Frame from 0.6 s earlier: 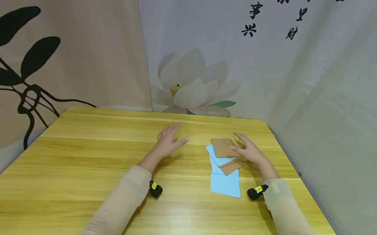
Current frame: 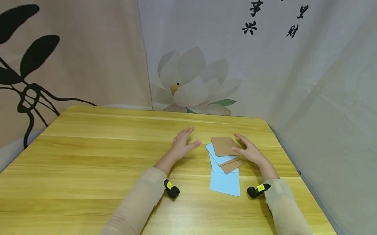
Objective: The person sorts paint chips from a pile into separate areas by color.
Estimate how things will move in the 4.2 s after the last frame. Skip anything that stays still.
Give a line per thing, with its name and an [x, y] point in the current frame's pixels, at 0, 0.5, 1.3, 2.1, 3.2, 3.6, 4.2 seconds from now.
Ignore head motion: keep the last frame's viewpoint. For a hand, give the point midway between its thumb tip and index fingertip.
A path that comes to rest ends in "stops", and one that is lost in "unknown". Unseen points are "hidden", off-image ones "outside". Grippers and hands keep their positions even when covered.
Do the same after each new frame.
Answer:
brown paint chip: [224, 146] [224, 146] [224, 146] [224, 146] [223, 146] [223, 145] [217, 146]
left hand: [194, 134] [204, 137] [212, 142] [214, 146] [213, 146] [212, 146] [205, 146]
right hand: [230, 141] [229, 142] [226, 142] [225, 146] [223, 147] [223, 147] [217, 147]

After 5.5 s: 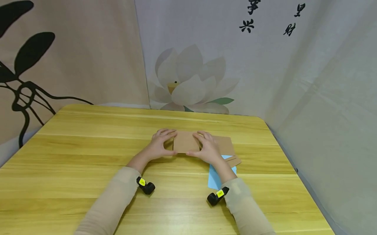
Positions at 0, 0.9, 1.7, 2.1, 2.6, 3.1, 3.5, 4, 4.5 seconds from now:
brown paint chip: [187, 142] [175, 145] stops
left hand: [174, 142] [164, 145] [163, 146] [163, 146] [171, 147] [183, 150] [193, 149] [203, 148] [211, 146]
right hand: [186, 143] [175, 145] [175, 146] [175, 146] [180, 149] [195, 151] [204, 152] [216, 149] [222, 146]

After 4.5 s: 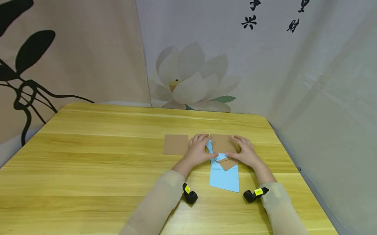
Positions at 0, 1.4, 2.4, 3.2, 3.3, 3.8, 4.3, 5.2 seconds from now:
brown paint chip: [223, 144] [223, 144] [223, 145] [222, 144] [221, 144] [211, 143] [196, 142] [177, 142]
left hand: [212, 145] [213, 146] [213, 146] [212, 145] [211, 145] [201, 145] [187, 143] [168, 144]
right hand: [224, 145] [223, 146] [223, 146] [222, 145] [221, 145] [212, 144] [197, 142] [179, 142]

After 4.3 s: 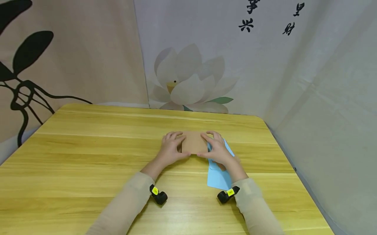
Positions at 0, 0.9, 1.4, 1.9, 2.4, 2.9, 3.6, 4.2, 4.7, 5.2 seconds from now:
brown paint chip: [194, 142] [175, 143] stops
light blue paint chip: [227, 148] [227, 148] [227, 148] [227, 148] [227, 148] [227, 148] [227, 148] [227, 148] [219, 150] [221, 149]
left hand: [185, 144] [166, 144] [165, 145] [165, 146] [166, 145] [174, 148] [195, 154] [208, 152] stops
right hand: [195, 143] [177, 142] [176, 144] [176, 145] [177, 146] [188, 150] [210, 152] [218, 150] stops

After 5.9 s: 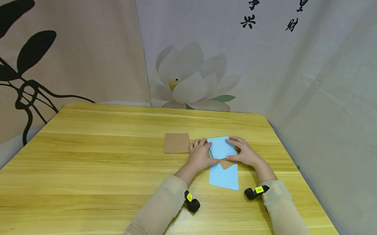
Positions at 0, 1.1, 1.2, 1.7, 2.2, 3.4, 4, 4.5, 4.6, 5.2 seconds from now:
light blue paint chip: [222, 148] [215, 151] [212, 152] [199, 157] [189, 164] [175, 170] stops
left hand: [212, 151] [204, 154] [201, 155] [187, 160] [176, 167] [164, 172] [166, 168] [177, 164] [180, 163] [198, 158]
right hand: [222, 149] [217, 154] [214, 155] [202, 161] [192, 167] [180, 174] [185, 174] [196, 169] [198, 167] [212, 155]

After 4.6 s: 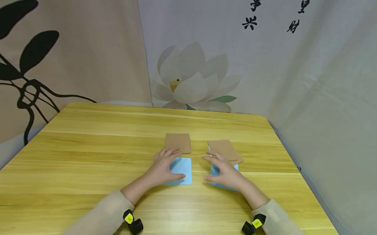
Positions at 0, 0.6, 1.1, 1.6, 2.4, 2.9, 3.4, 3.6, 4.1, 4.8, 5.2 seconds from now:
brown paint chip: [224, 150] [224, 150] [224, 150] [223, 151] [224, 150] [224, 151] [224, 149] [221, 148] [207, 146] [188, 142] [179, 140]
left hand: [181, 163] [199, 158] [207, 153] [212, 150] [213, 151] [213, 153] [212, 152] [210, 151] [196, 148] [176, 144] [169, 142]
right hand: [199, 167] [214, 155] [220, 151] [223, 149] [223, 151] [222, 151] [222, 150] [220, 149] [207, 147] [187, 143] [180, 142]

